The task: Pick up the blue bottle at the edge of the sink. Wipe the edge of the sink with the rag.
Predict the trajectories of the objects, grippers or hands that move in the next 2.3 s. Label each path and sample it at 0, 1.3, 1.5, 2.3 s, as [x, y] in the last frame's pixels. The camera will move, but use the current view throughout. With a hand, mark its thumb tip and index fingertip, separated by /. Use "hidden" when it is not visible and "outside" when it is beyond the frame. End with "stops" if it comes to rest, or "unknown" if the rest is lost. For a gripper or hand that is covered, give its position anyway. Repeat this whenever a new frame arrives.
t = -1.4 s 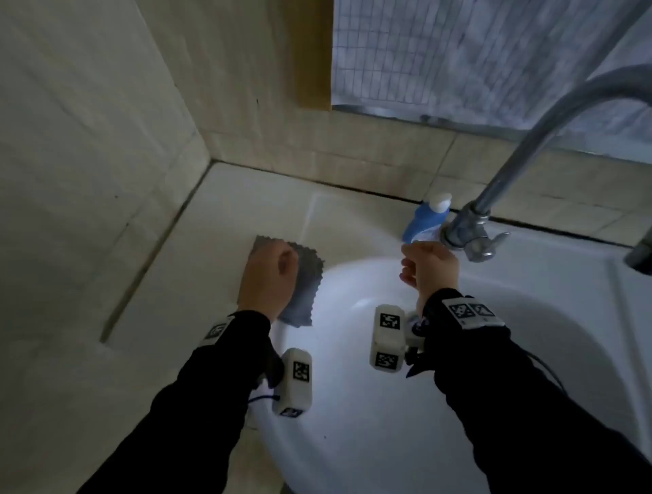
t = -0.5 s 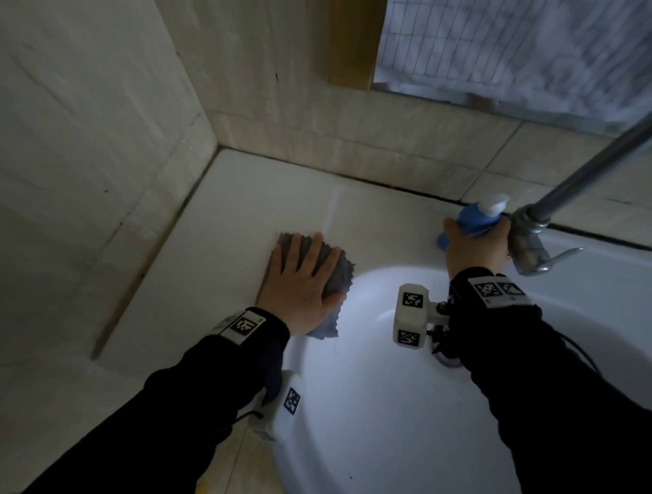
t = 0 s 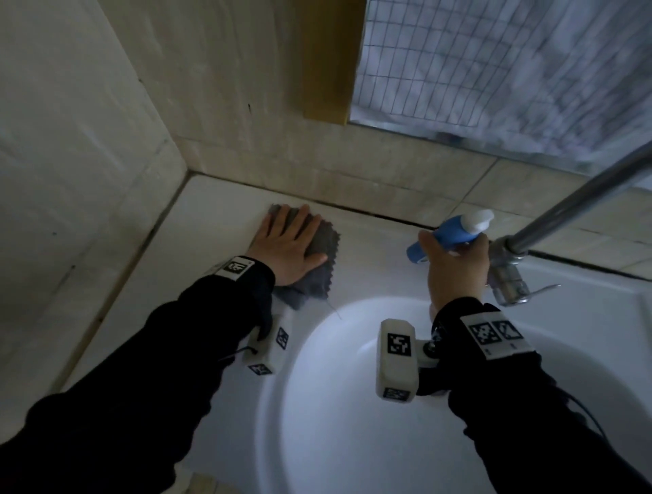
blue bottle with white cap: [449, 235] [396, 231] [406, 235] [377, 283]
gray rag: [307, 253] [209, 207] [199, 223] [138, 331]
left hand: [325, 252]/[318, 214] [237, 225]/[217, 192] [223, 245]/[204, 210] [177, 354]/[145, 316]
right hand: [423, 230]/[450, 227] [371, 234]/[391, 223] [380, 236]/[401, 225] [348, 283]/[369, 265]

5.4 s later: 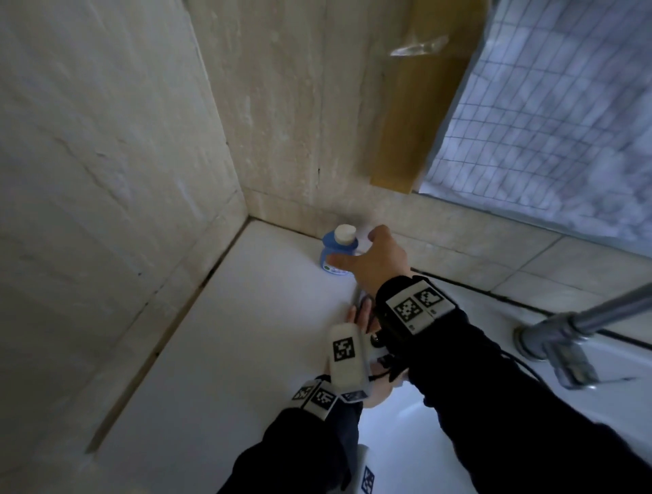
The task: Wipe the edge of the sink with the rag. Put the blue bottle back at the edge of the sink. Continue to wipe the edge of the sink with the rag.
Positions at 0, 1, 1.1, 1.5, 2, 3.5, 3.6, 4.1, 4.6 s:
gray rag: hidden [468, 341] [428, 337] [337, 360] [477, 360] outside outside outside outside
left hand: [389, 364]/[376, 370] [479, 377]/[476, 326] [438, 373]/[435, 323] [355, 411]/[333, 367] [489, 410]/[486, 356] outside outside outside outside
right hand: [329, 252]/[367, 236] [554, 403]/[553, 398] [558, 411]/[558, 411] [605, 460]/[612, 467] outside outside outside outside outside

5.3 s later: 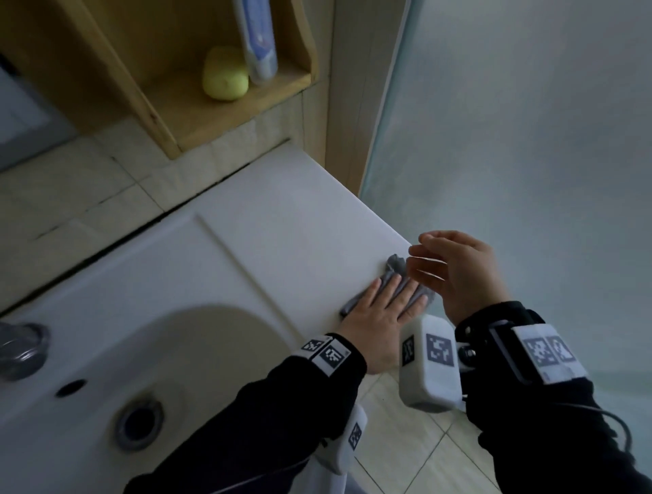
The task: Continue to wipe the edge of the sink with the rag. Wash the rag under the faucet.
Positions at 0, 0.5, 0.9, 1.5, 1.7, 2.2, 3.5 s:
gray rag: [391, 288] [273, 279] [160, 287] [87, 344] [80, 362] outside outside
left hand: [409, 336]/[417, 298] [294, 316]/[282, 271] [185, 308]/[161, 273] [116, 367]/[80, 334] [87, 387]/[61, 345] outside outside
right hand: [422, 238]/[417, 239] [329, 246]/[323, 248] [267, 258]/[262, 259] [141, 308]/[137, 313] [117, 328]/[112, 334] [0, 491]/[18, 442] outside

